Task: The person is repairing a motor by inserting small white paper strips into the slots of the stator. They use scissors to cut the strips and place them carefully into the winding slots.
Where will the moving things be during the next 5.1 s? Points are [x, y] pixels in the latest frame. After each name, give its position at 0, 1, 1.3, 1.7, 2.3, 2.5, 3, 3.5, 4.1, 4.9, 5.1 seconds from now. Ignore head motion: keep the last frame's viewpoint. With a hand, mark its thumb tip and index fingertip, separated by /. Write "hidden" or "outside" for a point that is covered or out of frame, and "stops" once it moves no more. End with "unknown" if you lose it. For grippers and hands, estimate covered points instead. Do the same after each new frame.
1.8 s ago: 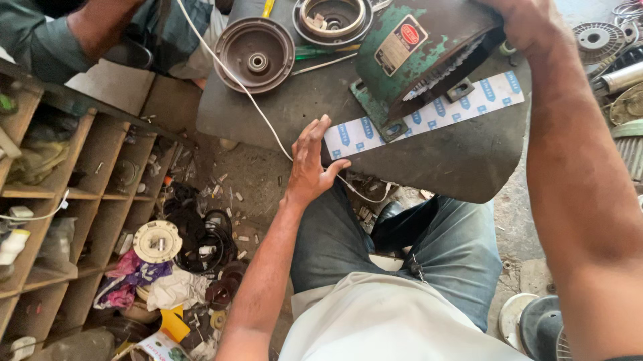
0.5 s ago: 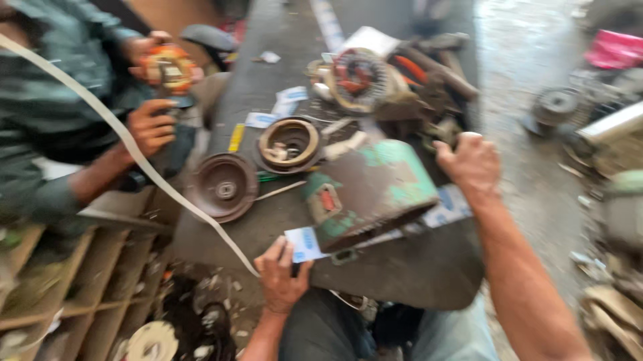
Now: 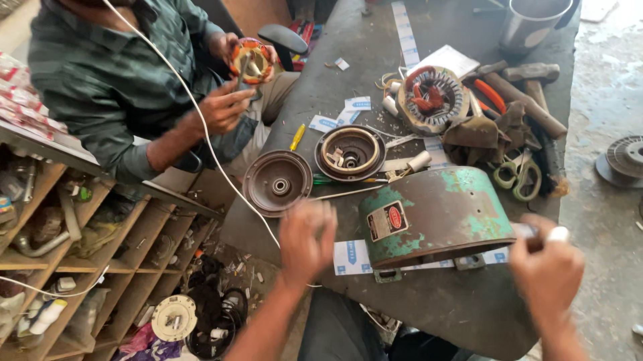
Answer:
green motor housing with stator: [437, 221] [437, 221] [437, 221] [437, 221] [437, 221] [437, 221] [429, 237] [428, 232] [436, 248] [442, 249] [442, 256]
round end cover holding small parts: [350, 153] [350, 153] [350, 153] [350, 153] [350, 153] [350, 153] [350, 153] [335, 128] [337, 99] stops
small stator with red windings: [432, 98] [432, 98] [432, 98] [432, 98] [432, 98] [432, 98] [432, 98] [432, 98] [432, 98] [428, 85] [444, 78]
small white and blue paper piece: [323, 124] [323, 124] [323, 124] [323, 124] [323, 124] [322, 135] [321, 114] [331, 113] [410, 114] hidden hidden
small white and blue paper piece: [358, 103] [365, 109] [362, 112] [362, 127] [334, 106] [321, 136] [328, 108] hidden hidden hidden hidden
small whitish paper piece: [347, 117] [347, 117] [347, 117] [358, 126] [329, 113] [326, 116] [320, 122] hidden hidden hidden hidden
left hand: [333, 218]/[324, 211] [361, 121]/[355, 106] [355, 110]/[348, 102] [366, 126]/[344, 112] [338, 114]/[335, 102] [312, 148]/[318, 133] [332, 128]/[332, 117] [333, 129]/[337, 112] [415, 127]/[423, 109] [413, 113]/[406, 110] [432, 69]/[426, 77]
right hand: [516, 231]/[525, 228] [495, 273]/[502, 270] [496, 273]/[503, 271] [497, 279]/[505, 277] [493, 279]/[498, 278] [491, 278]/[497, 280] [497, 284]/[504, 291] [484, 284]/[489, 269] [501, 301]/[512, 287] stops

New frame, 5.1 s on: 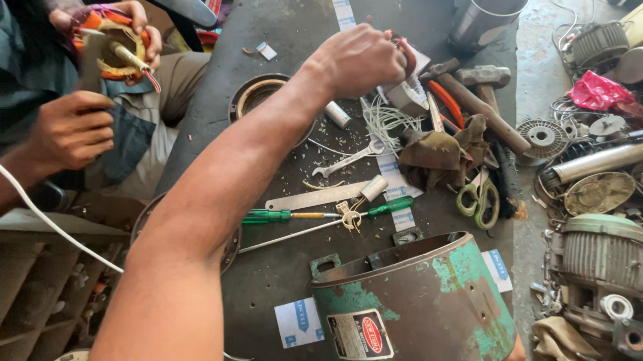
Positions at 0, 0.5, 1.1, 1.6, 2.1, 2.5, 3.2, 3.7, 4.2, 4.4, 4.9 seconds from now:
green motor housing with stator: [412, 299] [403, 295] [368, 226] [368, 226] [394, 215] [408, 206] [406, 239] [425, 269] [427, 288] [408, 293] [408, 293]
small stator with red windings: [404, 78] [397, 78] [395, 93] stops
small white and blue paper piece: hidden hidden outside outside [484, 326] [498, 311] [498, 320] [517, 302] [507, 299] [509, 289] [529, 273]
small white and blue paper piece: hidden hidden outside [463, 360] [461, 315] [472, 305] [476, 318] stops
small whitish paper piece: hidden hidden outside [452, 336] hidden hidden hidden hidden hidden hidden hidden
left hand: [390, 66]/[382, 75] [376, 79]/[373, 85] outside outside [506, 335]/[482, 271] [516, 327]/[482, 251] [500, 345]/[467, 297] outside/[464, 349] outside outside outside
right hand: [465, 325]/[479, 315] [456, 314]/[468, 305] outside/[466, 351] [476, 357]/[472, 348] [477, 297]/[488, 292] [480, 280]/[493, 279] [508, 284]/[503, 292] [535, 283]/[534, 278] [522, 287]/[520, 282] [525, 289]/[526, 283] [509, 266]/[520, 265]

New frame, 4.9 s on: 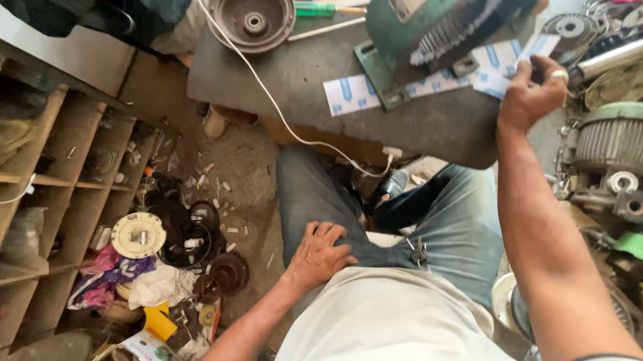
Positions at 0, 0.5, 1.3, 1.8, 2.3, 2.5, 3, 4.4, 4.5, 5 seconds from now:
green motor housing with stator: [442, 35] [442, 35] [442, 35] [442, 35] [442, 35] [442, 35] [442, 35] [437, 1] outside [382, 39]
small white and blue paper piece: [537, 50] [534, 39] [527, 43] [522, 52] [505, 57] [506, 65] [524, 70] [505, 50] [507, 53] [498, 59]
left hand: [352, 265]/[346, 252] [372, 260]/[357, 266] [422, 195]/[405, 205] [400, 193]/[392, 184] [412, 222]/[402, 217] [408, 214]/[400, 210] [387, 174]/[379, 170] [463, 12]/outside outside [367, 75]/[355, 20]
right hand: [522, 65]/[531, 61] [522, 49]/[530, 47] [518, 55]/[524, 52] [515, 65]/[519, 60] [506, 71]/[509, 63] [508, 78]/[510, 72] [529, 85]/[530, 77] [495, 75]/[504, 60] [498, 75]/[507, 60] [497, 78]/[504, 66]

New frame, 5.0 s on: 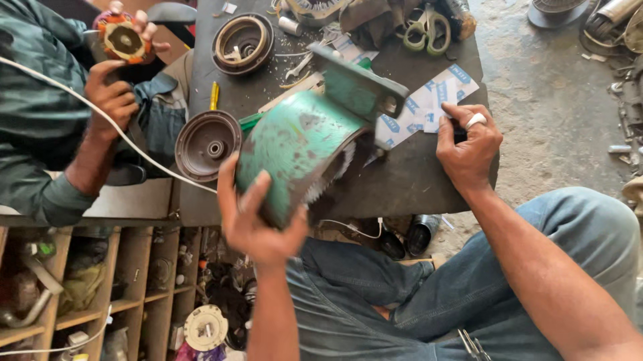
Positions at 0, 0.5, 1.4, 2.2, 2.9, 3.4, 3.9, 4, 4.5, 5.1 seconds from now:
green motor housing with stator: [306, 150] [302, 150] [276, 139] stops
small white and blue paper piece: [440, 102] [414, 100] [383, 193] [387, 187] [377, 177] [390, 179] [382, 166] [383, 165] [387, 172] [388, 171]
left hand: [298, 198]/[265, 168] [311, 201]/[266, 180] [400, 293]/[374, 287] [393, 181]/[382, 164] [383, 172]/[381, 164] [391, 177]/[386, 170] [387, 173]/[387, 166] [389, 174]/[387, 166] [392, 178]/[388, 168] [394, 177]/[389, 167]
right hand: [446, 119]/[448, 108] [421, 120]/[419, 106] [398, 184]/[381, 151] [405, 178]/[402, 165] [402, 173]/[397, 167] [403, 175]/[400, 171] [408, 171]/[409, 146] [407, 172]/[408, 145] [408, 170]/[411, 141] [407, 171]/[419, 135]

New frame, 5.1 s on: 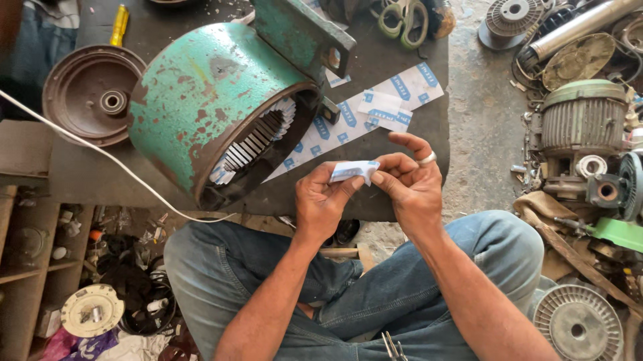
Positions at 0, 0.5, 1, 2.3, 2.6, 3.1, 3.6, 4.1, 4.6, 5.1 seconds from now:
small white and blue paper piece: [355, 171] [354, 172] [358, 172] [354, 166] [365, 182] [348, 177] [351, 179] [355, 175] [354, 177] [365, 185]
left hand: [360, 180]/[356, 167] [361, 179]/[359, 169] [363, 179]/[360, 167] [359, 173]/[357, 166] [361, 184]/[359, 183] [347, 173]/[348, 164] [357, 178]/[352, 169] [356, 178]/[353, 164] [351, 182]/[347, 170] [365, 188]/[362, 178]
right hand: [375, 176]/[394, 139] [375, 173]/[398, 140] [377, 171]/[403, 136] [368, 173]/[385, 135] [372, 183]/[374, 168] [372, 178]/[371, 172] [371, 179]/[369, 174] [379, 171]/[379, 161] [377, 186]/[387, 150] [384, 187]/[403, 164]

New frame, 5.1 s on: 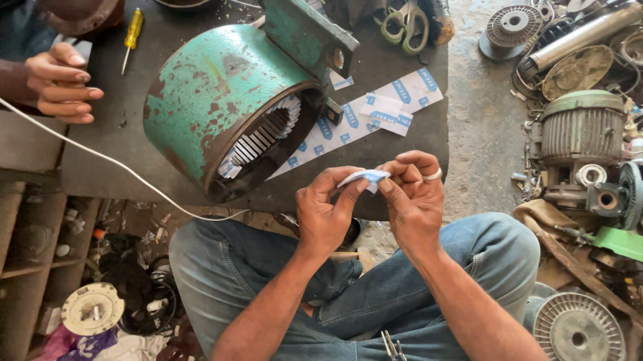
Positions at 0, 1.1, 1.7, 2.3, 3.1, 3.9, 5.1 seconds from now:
small white and blue paper piece: [365, 178] [366, 170] [362, 165] [359, 159] [372, 151] [362, 156] [358, 154]
thin metal rod: hidden hidden hidden hidden outside [483, 9] [387, 151]
left hand: [364, 181]/[361, 173] [365, 174]/[361, 166] [364, 171]/[361, 168] [362, 164]/[355, 155] [365, 166]/[361, 160] [359, 169]/[358, 163] [358, 177]/[368, 158]
right hand: [382, 181]/[401, 160] [383, 184]/[400, 143] [393, 177]/[413, 138] [388, 166]/[395, 141] [311, 17]/[305, 6] [501, 24]/outside [384, 147]/[371, 132]

